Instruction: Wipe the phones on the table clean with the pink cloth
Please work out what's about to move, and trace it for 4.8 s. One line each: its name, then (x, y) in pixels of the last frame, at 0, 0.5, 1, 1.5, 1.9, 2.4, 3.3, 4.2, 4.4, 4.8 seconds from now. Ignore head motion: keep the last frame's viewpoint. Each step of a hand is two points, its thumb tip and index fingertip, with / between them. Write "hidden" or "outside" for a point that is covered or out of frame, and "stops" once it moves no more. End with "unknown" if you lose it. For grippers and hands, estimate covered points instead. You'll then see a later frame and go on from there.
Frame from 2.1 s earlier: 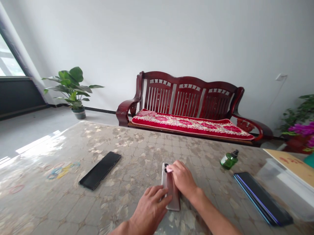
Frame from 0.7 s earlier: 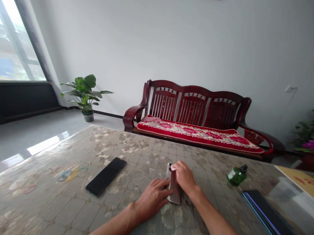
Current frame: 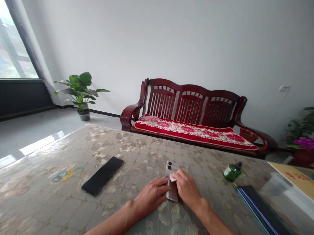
silver-pink smartphone: (172, 182) (172, 182) (172, 182) (171, 181) (171, 182) (174, 176) stops
small pink cloth: (173, 178) (172, 173) (170, 176) (169, 174) (168, 182) (176, 176) (165, 172) (174, 170) (167, 168) (182, 173)
left hand: (168, 199)/(174, 194) (168, 198)/(174, 192) (166, 199)/(171, 188) (159, 181)/(169, 171) (164, 175)/(178, 171) (166, 182)/(165, 167) (160, 185)/(161, 171) (160, 185)/(162, 167) stops
right hand: (177, 178)/(171, 179) (177, 173)/(172, 175) (174, 174)/(169, 176) (171, 174)/(168, 177) (169, 180)/(165, 183) (180, 174)/(175, 178) (168, 171)/(164, 174) (177, 168)/(172, 170) (169, 168)/(166, 169) (188, 175)/(180, 176)

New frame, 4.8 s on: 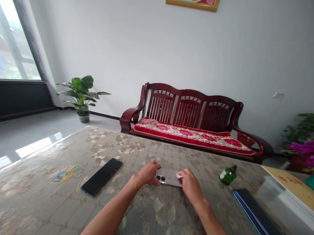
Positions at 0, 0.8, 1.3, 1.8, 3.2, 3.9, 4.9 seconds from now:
small pink cloth: (179, 176) (174, 179) (168, 183) (167, 183) (174, 177) (178, 173) (172, 174)
right hand: (185, 178)/(178, 178) (179, 180)/(171, 181) (170, 182)/(166, 186) (170, 183)/(166, 186) (179, 179)/(172, 178) (182, 174)/(176, 174) (176, 174)/(171, 176)

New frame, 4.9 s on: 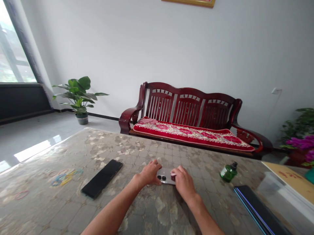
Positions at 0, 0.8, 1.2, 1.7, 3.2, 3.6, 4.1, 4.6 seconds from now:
silver-pink smartphone: (171, 177) (172, 177) (171, 177) (172, 176) (171, 178) (172, 178) (173, 177) (179, 177)
small pink cloth: (173, 174) (179, 173) (180, 171) (184, 169) (170, 172) (169, 173) (183, 170) (189, 170)
left hand: (158, 186)/(160, 170) (158, 185)/(161, 169) (157, 187)/(160, 169) (157, 187)/(161, 168) (160, 179)/(161, 177) (160, 179)/(161, 177) (161, 178)/(163, 175) (177, 178)/(178, 177)
right hand: (177, 174)/(172, 175) (183, 174)/(178, 175) (183, 173)/(178, 172) (185, 170)/(182, 168) (174, 174)/(169, 176) (173, 174)/(169, 176) (188, 172)/(181, 171) (192, 173)/(188, 170)

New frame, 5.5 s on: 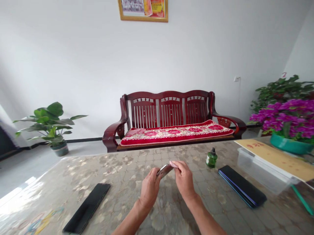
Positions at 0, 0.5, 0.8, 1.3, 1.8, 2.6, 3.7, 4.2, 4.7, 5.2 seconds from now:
silver-pink smartphone: (164, 172) (161, 171) (160, 172) (152, 175) (144, 183) (142, 184) (155, 191) (160, 192) stops
small pink cloth: (173, 164) (170, 161) (167, 161) (152, 167) (145, 174) (156, 170) (162, 166) (159, 165) (157, 166) (163, 180)
left hand: (160, 174)/(161, 175) (157, 173)/(157, 175) (157, 173)/(156, 175) (150, 176)/(149, 179) (142, 183)/(142, 185) (135, 186)/(135, 189) (153, 204)/(147, 186) (158, 212)/(156, 191) (161, 215)/(158, 199) (163, 211)/(161, 198)
right hand: (175, 165)/(170, 163) (171, 162)/(168, 161) (168, 162)/(165, 159) (157, 168)/(150, 165) (151, 175)/(144, 172) (157, 170)/(154, 169) (162, 166)/(161, 165) (158, 166)/(156, 165) (156, 166)/(155, 166) (167, 180)/(162, 182)

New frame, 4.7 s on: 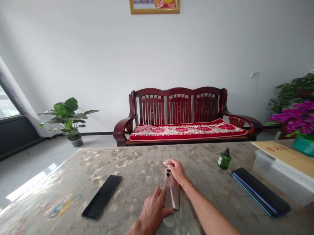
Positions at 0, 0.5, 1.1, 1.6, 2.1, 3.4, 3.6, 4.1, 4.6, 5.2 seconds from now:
small pink cloth: (167, 163) (173, 177) (172, 178) (172, 175) (173, 175) (175, 172) (175, 169) (175, 169) (176, 172) (176, 169)
right hand: (166, 162)/(165, 163) (177, 178)/(172, 179) (175, 177)/(170, 179) (175, 174)/(170, 176) (175, 173)/(172, 176) (178, 172)/(174, 174) (177, 168)/(174, 170) (177, 170)/(174, 172) (177, 169)/(175, 167) (177, 168)/(177, 170)

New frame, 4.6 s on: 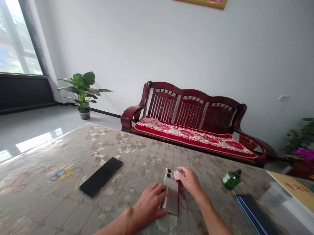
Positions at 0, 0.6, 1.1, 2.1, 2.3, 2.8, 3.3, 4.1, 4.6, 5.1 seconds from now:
small pink cloth: (177, 175) (178, 172) (173, 181) (174, 173) (173, 177) (171, 175) (169, 170) (163, 181) (166, 182) (170, 183)
right hand: (179, 173)/(177, 170) (179, 171)/(178, 173) (178, 183)/(171, 182) (176, 173)/(173, 175) (176, 179)/(172, 181) (175, 175)/(170, 178) (171, 170)/(167, 172) (164, 183)/(162, 187) (170, 182)/(165, 186) (174, 182)/(169, 187)

